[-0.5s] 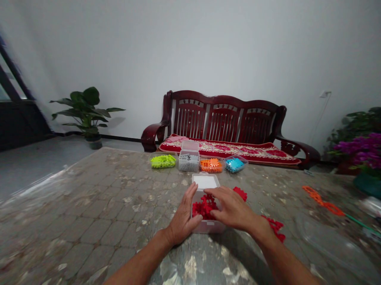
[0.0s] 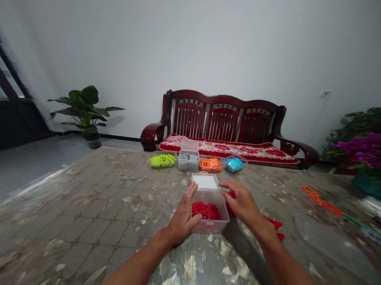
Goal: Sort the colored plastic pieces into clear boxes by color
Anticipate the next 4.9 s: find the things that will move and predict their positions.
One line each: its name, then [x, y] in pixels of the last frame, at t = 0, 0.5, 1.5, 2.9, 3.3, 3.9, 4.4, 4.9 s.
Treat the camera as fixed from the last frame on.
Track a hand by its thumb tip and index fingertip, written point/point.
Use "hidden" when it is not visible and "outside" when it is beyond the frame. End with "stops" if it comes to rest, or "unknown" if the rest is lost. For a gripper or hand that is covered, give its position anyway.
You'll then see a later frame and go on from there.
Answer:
right hand: [226, 193]/[217, 185] [240, 198]/[239, 183] [223, 207]/[212, 192] [223, 211]/[215, 189] [224, 209]/[212, 192] [217, 209]/[218, 217] [213, 210]/[216, 219] [259, 201]/[252, 198]

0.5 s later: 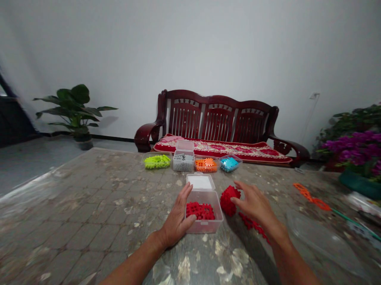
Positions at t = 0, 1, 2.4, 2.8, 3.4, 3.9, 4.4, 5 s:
right hand: [234, 197]/[234, 182] [217, 206]/[207, 192] [218, 210]/[209, 189] [219, 208]/[206, 192] [211, 209]/[212, 217] [207, 210]/[211, 219] [253, 200]/[246, 196] [273, 221]/[261, 215]

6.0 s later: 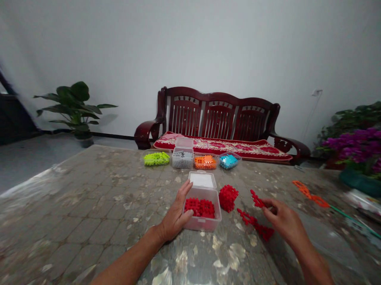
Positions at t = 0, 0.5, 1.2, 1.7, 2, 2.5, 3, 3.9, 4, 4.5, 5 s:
red triangular plastic piece: [257, 199] [198, 200] hidden hidden hidden hidden hidden hidden hidden hidden hidden
red square piece with round hole: [229, 192] [229, 192] [229, 192] [230, 189] [205, 197] hidden hidden hidden hidden hidden hidden
red square toothed piece: hidden hidden hidden hidden hidden hidden hidden hidden [227, 193] [228, 194] [217, 193]
right hand: [263, 207]/[258, 202] [214, 202]/[205, 195] [230, 197]/[231, 183] [231, 196]/[229, 182] [209, 206]/[201, 189] [226, 194]/[219, 184] [229, 198]/[228, 185] [220, 201]/[211, 190] [226, 198]/[219, 186] [232, 201]/[230, 187] [224, 200]/[221, 182]

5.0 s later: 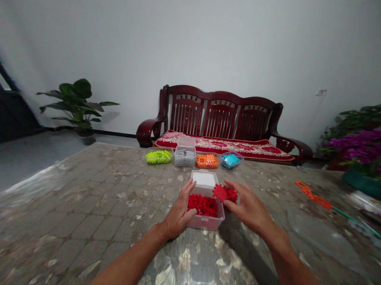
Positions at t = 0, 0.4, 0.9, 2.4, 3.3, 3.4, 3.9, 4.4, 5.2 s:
red square toothed piece: [220, 192] [207, 202] hidden hidden hidden hidden hidden hidden hidden
flat red square piece: hidden hidden [229, 192] [246, 196] stops
red triangular plastic piece: hidden hidden hidden [248, 217] [243, 219] [242, 216] [250, 215] [205, 214] hidden
left hand: [196, 209]/[196, 184] [196, 209]/[196, 184] [196, 209]/[196, 184] [195, 214]/[195, 187] [196, 217]/[196, 190] [195, 218]/[196, 189] [196, 219]/[197, 190] [197, 220]/[197, 191] [197, 216]/[197, 188]
right hand: [227, 200]/[224, 182] [209, 206]/[199, 198] [234, 198]/[227, 194] [258, 203]/[255, 200] [253, 219]/[241, 216] [251, 218]/[245, 218] [259, 220]/[250, 214] [214, 218]/[207, 216] [202, 221]/[200, 223]

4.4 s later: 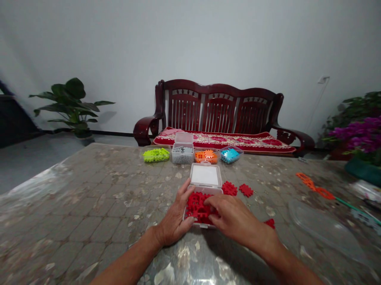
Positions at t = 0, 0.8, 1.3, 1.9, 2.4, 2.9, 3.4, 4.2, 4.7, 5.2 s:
red triangular plastic piece: [270, 224] [270, 224] [270, 224] [254, 219] [259, 219] [227, 197] [201, 206] hidden hidden hidden
red square window piece: [230, 188] [230, 188] [230, 188] [230, 188] [230, 188] [230, 188] [230, 188] [230, 188] [228, 188] [227, 180]
left hand: [194, 218]/[194, 188] [194, 213]/[194, 186] [193, 207]/[194, 183] stops
right hand: [212, 215]/[205, 212] [200, 217]/[198, 220] [258, 208]/[244, 204] [261, 225]/[248, 222] [262, 226]/[256, 213] [237, 206]/[224, 191] [211, 210]/[198, 213] [233, 196]/[233, 181] [231, 194]/[230, 180] [230, 189]/[227, 172]

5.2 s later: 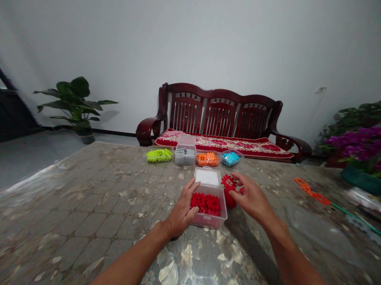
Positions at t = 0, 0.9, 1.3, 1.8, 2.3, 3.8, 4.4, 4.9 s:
solid red square piece: hidden [232, 190] [230, 192] [227, 189] [214, 210] stops
red square cutout piece: hidden hidden hidden hidden hidden hidden [231, 191] [213, 195]
right hand: [232, 191]/[229, 175] [212, 203]/[201, 200] [233, 199]/[232, 184] [227, 197]/[223, 182] [233, 191]/[226, 186] [227, 186]/[221, 178] [233, 196]/[232, 184] [221, 203]/[214, 185]

